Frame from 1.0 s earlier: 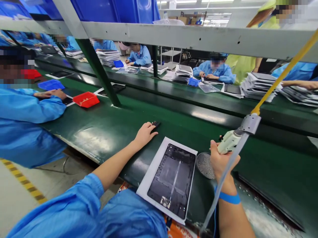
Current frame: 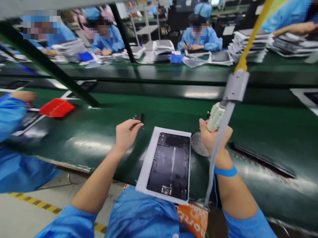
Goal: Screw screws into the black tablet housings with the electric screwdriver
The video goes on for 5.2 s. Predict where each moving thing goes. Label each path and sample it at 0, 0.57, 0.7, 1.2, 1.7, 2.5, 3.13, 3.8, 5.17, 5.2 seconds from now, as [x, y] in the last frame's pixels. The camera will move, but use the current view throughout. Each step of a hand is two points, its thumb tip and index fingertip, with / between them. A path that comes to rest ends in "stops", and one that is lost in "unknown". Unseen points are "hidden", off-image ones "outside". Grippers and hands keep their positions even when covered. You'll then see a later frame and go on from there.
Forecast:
pale green electric screwdriver: [216, 118] [214, 117] [218, 120] [215, 121] [215, 119] [221, 115] [226, 114] [221, 122] [215, 123] [215, 123]
left hand: [141, 124]/[141, 124] [190, 138]/[188, 141] [190, 138]/[187, 141] [190, 140]/[186, 140] [188, 136]/[186, 140] [190, 136]/[190, 140] [190, 138]/[189, 140] [191, 137]/[191, 140] stops
right hand: [201, 121]/[204, 125] [203, 119]/[206, 123] [203, 120]/[206, 124] [202, 122]/[206, 127] [200, 120]/[203, 125] [200, 120]/[204, 120] [202, 118]/[210, 113] [201, 126]/[203, 123] [196, 122]/[200, 123] [196, 122]/[200, 123]

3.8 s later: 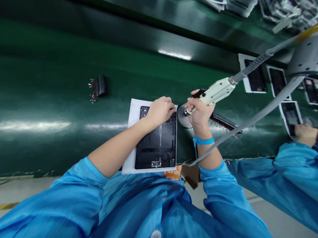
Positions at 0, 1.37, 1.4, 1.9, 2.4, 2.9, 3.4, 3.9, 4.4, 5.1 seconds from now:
pale green electric screwdriver: [214, 95] [209, 96] [209, 96] [206, 96] [213, 93] [212, 93] [213, 97] [215, 99] [212, 98] [204, 95]
left hand: [174, 109]/[173, 112] [175, 108]/[175, 111] [175, 108]/[175, 110] [175, 107]/[174, 110] [175, 108]/[175, 110] [175, 108]/[175, 110] [173, 110]/[177, 111] [176, 116]/[176, 117] [176, 115]/[176, 116] [169, 104]/[178, 105]
right hand: [190, 99]/[193, 95] [187, 95]/[189, 95] [186, 94]/[188, 95] [185, 94]/[189, 95] [189, 93]/[193, 94] [190, 93]/[194, 95] [187, 94]/[191, 96] [189, 95]/[192, 96] [186, 98]/[190, 96] [182, 94]/[186, 96]

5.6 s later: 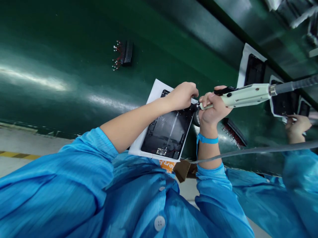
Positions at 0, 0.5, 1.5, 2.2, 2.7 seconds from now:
pale green electric screwdriver: [238, 97] [235, 98] [232, 99] [243, 96] [239, 100]
left hand: [188, 97]/[194, 101] [189, 97]/[194, 101] [155, 110]/[152, 94] [153, 121]/[145, 107] [152, 125]/[140, 129]
right hand: [213, 89]/[216, 93] [208, 93]/[211, 95] [215, 93]/[217, 92] [218, 92]/[220, 90] [216, 94]/[218, 93]

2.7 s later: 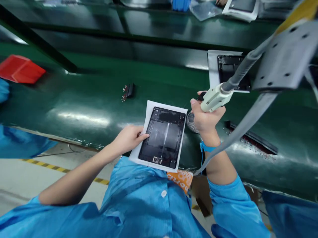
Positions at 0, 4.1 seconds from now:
black tablet housing on white foam sheet: [162, 137] [115, 58]
pale green electric screwdriver: [215, 99] [236, 95]
left hand: [149, 135]/[139, 139] [134, 102]/[132, 95]
right hand: [190, 99]/[196, 98] [211, 95]/[216, 93]

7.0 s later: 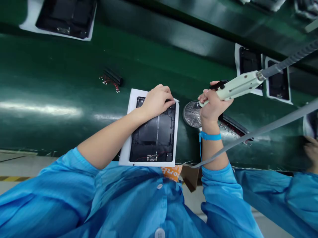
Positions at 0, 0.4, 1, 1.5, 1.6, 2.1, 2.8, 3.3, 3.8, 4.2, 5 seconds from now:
pale green electric screwdriver: [234, 89] [234, 87] [232, 87] [219, 79] [216, 77] [212, 79] [232, 79] [239, 83] [236, 82] [209, 80] [204, 82]
right hand: [207, 87]/[207, 86] [207, 88]/[208, 88] [207, 88]/[209, 89] [189, 82]/[192, 77] [186, 82]/[188, 80] [184, 82]/[188, 82] [201, 78]/[219, 62] [221, 74]/[246, 59] [218, 75]/[244, 59] [186, 75]/[208, 50] [178, 80]/[206, 60]

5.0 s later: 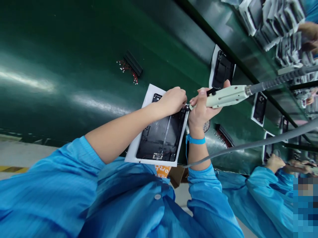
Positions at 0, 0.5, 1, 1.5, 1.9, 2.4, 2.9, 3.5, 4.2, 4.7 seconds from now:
black tablet housing on white foam sheet: [162, 130] [162, 130] [162, 130] [162, 130] [162, 130] [162, 130] [162, 130] [162, 130] [152, 133] [149, 102]
pale green electric screwdriver: [223, 98] [243, 111] [225, 98] [225, 98] [222, 100] [220, 99] [218, 97] [225, 106] [220, 106] [220, 107]
left hand: [181, 102]/[182, 106] [181, 104]/[180, 107] [180, 104]/[181, 107] [181, 103]/[181, 106] [181, 103]/[180, 106] [180, 104]/[180, 106] [180, 103]/[179, 106] [177, 110]/[177, 106] [140, 134]/[133, 135] [157, 88]/[149, 56]
right hand: [202, 90]/[228, 80] [230, 100]/[244, 96] [209, 90]/[220, 87] [207, 91]/[219, 86] [204, 93]/[218, 86] [203, 92]/[214, 87] [201, 92]/[211, 87] [210, 94]/[218, 94] [213, 99]/[209, 98] [213, 100]/[213, 98]

